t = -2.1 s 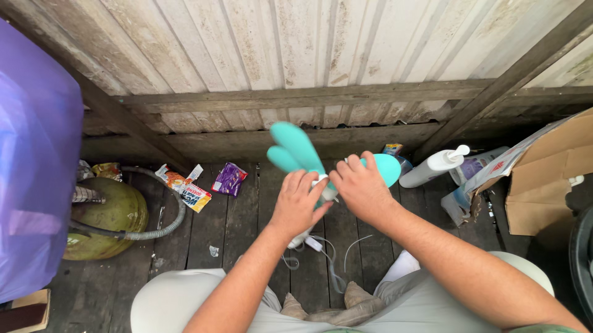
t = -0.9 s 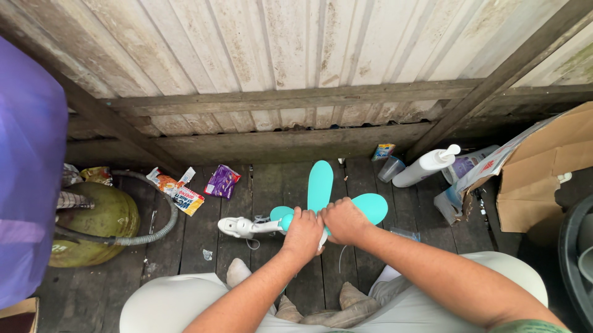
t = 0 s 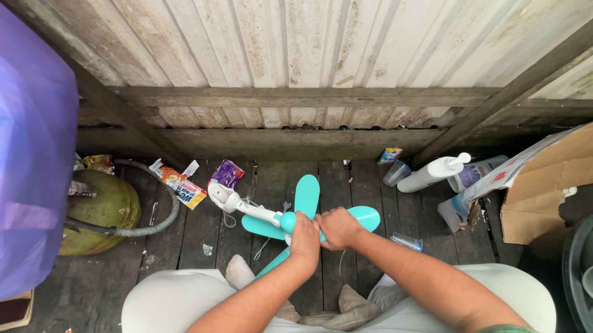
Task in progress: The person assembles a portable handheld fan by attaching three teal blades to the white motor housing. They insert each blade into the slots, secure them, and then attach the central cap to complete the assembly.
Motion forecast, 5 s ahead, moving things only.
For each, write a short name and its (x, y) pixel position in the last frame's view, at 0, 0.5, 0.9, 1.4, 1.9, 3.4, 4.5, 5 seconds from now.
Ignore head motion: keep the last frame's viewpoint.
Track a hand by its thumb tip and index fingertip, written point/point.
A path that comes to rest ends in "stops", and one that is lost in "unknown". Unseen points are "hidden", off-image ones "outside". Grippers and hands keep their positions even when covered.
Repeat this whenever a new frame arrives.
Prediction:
white clip fan body with teal joint: (276, 218) (264, 215) (262, 215) (253, 213) (245, 211) (282, 208) (289, 206) (295, 208)
teal fan blade: (356, 221) (359, 218) (355, 217) (343, 211) (329, 215) (331, 221) stops
teal fan blade: (307, 196) (296, 195) (293, 194) (283, 191) (276, 177) (318, 193) (322, 201) (323, 209)
teal fan blade: (262, 227) (255, 230) (255, 232) (251, 232) (250, 231) (297, 236) (297, 248) (296, 257)
teal fan blade with round sticker: (273, 264) hidden hidden hidden (266, 291) (249, 249) (232, 230) (237, 231)
left hand: (307, 243)/(308, 223) (300, 233)/(299, 220) (299, 230)/(297, 218) (290, 226)/(289, 216) (291, 237)/(283, 208) (283, 225)/(291, 182) (286, 204)/(294, 182) (289, 212)/(300, 196)
right hand: (321, 243)/(325, 225) (330, 238)/(332, 220) (341, 236)/(320, 208) (337, 209)/(336, 196) (328, 207)/(332, 206) (307, 203)/(306, 198) (302, 216)/(302, 190) (310, 224)/(307, 202)

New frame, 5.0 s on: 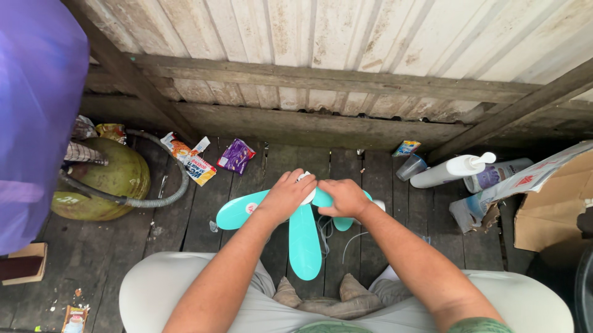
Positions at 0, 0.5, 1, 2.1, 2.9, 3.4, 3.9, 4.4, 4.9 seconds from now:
white clip fan body with teal joint: (308, 192) (307, 169) (295, 169) (290, 167) (294, 166) (296, 167) (289, 173) (277, 197) (287, 230)
teal fan blade: (342, 198) (350, 193) (341, 174) (342, 198) (355, 189) (357, 207) stops
teal fan blade: (304, 241) (296, 234) (286, 230) (289, 225) (290, 226) (298, 228) (324, 214) (342, 194) (348, 178)
teal fan blade with round sticker: (246, 210) (233, 206) (217, 207) (218, 208) (221, 207) (221, 214) (263, 264) (313, 253) (331, 245)
left hand: (300, 196)/(314, 180) (292, 188)/(304, 174) (280, 185)/(291, 170) (276, 182)/(287, 166) (278, 182)/(289, 167) (282, 185)/(292, 168) (286, 202)/(288, 173) (297, 214)/(302, 178) (307, 191)/(305, 190)
right hand: (321, 210)/(320, 187) (323, 205)/(318, 183) (346, 172)/(348, 150) (347, 204)/(354, 204) (358, 194)/(364, 190) (355, 166)/(362, 163) (304, 212)/(299, 195) (328, 197)/(314, 188) (322, 191)/(320, 183)

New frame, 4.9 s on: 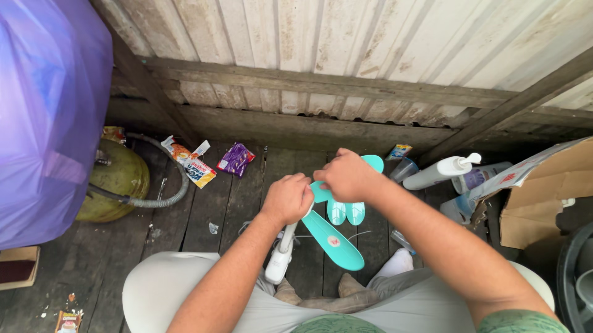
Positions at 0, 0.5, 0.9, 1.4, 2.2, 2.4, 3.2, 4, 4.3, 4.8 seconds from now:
white clip fan body with teal joint: (290, 228) (283, 229) (287, 232) (285, 231) (273, 213) (274, 211) (276, 207) (292, 207) (294, 205) (289, 214)
teal fan blade: (347, 178) (349, 194) (347, 199) (348, 198) (343, 197) (331, 200) (317, 205) stops
teal fan blade with round sticker: (333, 240) (319, 247) (317, 250) (316, 249) (304, 218) (305, 214) (309, 205) (323, 195) (343, 188) (342, 194)
left hand: (309, 190)/(307, 189) (314, 188)/(308, 197) (314, 191)/(306, 199) (311, 191)/(303, 198) (289, 172)/(276, 181) (286, 170)/(273, 178) (283, 164)/(273, 174) (286, 156)/(279, 169) (310, 212)/(303, 156) (295, 201)/(309, 174)
right hand: (324, 190)/(321, 183) (319, 201)/(325, 193) (320, 204)/(330, 197) (323, 202)/(333, 196) (345, 193)/(347, 183) (334, 200)/(343, 198) (327, 191)/(333, 185) (319, 210)/(302, 174) (337, 204)/(318, 168) (325, 207)/(322, 178)

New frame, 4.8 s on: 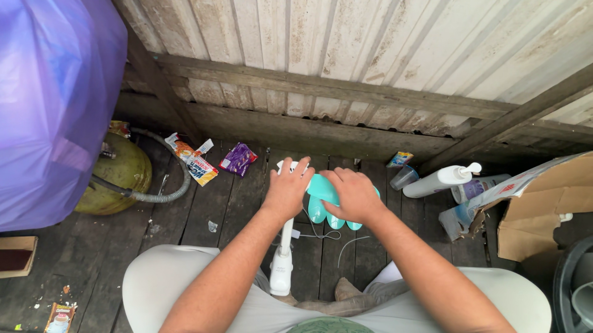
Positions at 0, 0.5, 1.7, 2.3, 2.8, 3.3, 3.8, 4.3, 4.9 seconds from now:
white clip fan body with teal joint: (290, 209) (294, 217) (295, 214) (299, 219) (299, 221) (294, 213) (294, 209) (296, 206) (298, 206)
teal fan blade with round sticker: (343, 191) (349, 197) (353, 201) (356, 203) (355, 203) (368, 188) (369, 204) (364, 209) (367, 196)
left hand: (296, 197)/(311, 171) (301, 201)/(316, 178) (302, 201)/(320, 178) (304, 198)/(322, 178) (304, 202)/(323, 179) (292, 191)/(310, 174) (291, 193)/(311, 169) (295, 192)/(313, 172) (301, 191)/(321, 168)
right hand: (326, 204)/(324, 175) (322, 206)/(323, 180) (323, 207)/(325, 180) (325, 209)/(327, 181) (323, 210)/(324, 181) (347, 191)/(354, 164) (373, 201)/(378, 194) (367, 206)/(373, 200) (318, 199)/(304, 174)

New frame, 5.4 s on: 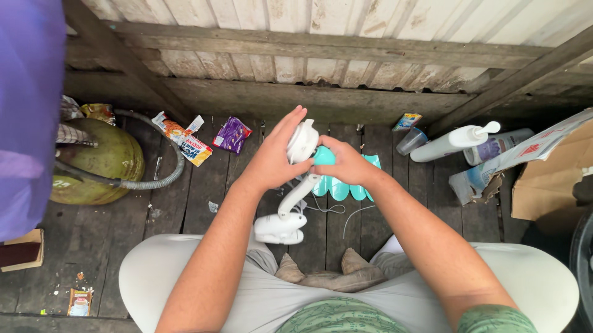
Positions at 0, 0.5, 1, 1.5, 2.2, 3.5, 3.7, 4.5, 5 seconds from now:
white clip fan body with teal joint: (307, 180) (315, 158) (295, 145) (318, 161) (352, 181) (361, 188) (361, 186) (340, 197) (358, 181)
teal fan blade: (320, 182) (320, 182) (320, 182) (320, 182) (320, 182) (302, 147) (297, 131) (291, 174) (284, 156)
left hand: (309, 164)/(304, 109) (315, 187)/(303, 149) (299, 154)/(305, 139) (311, 151)/(325, 168) (331, 158)/(339, 176) (297, 153)/(292, 144) (291, 135)/(290, 126) (316, 152)/(311, 164) (305, 135)/(300, 140)
right hand: (312, 171)/(307, 148) (327, 135)/(342, 127) (372, 119)/(367, 108) (348, 160)/(337, 113) (342, 144)/(345, 133) (350, 165)/(349, 154) (349, 162)/(346, 152) (334, 178)/(328, 165) (342, 161)/(362, 128)

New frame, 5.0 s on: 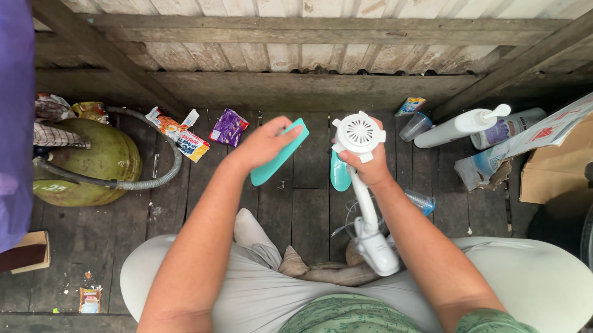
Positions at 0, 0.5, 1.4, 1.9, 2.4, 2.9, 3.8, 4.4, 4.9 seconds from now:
white clip fan body with teal joint: (358, 176) (335, 172) (323, 155) (333, 156) (330, 159) (322, 166) (324, 167) (325, 173) (329, 168)
teal fan blade: (280, 153) (251, 143) hidden (287, 170) (252, 163) (254, 154) (256, 154) (258, 159) (280, 146)
left hand: (300, 130)/(296, 136) (292, 126)/(293, 117) (309, 144)/(316, 149) (315, 138)/(317, 144) (301, 146)/(301, 139) (297, 145)/(298, 140) (301, 147)/(301, 143) (306, 150)/(301, 150) (294, 150)/(290, 149)
right hand: (341, 156)/(361, 120) (330, 166)/(347, 118) (325, 169)/(347, 126) (323, 163)/(330, 132) (346, 163)/(352, 119) (337, 173)/(337, 133) (337, 173)/(335, 134) (340, 176)/(330, 139) (344, 172)/(341, 133)

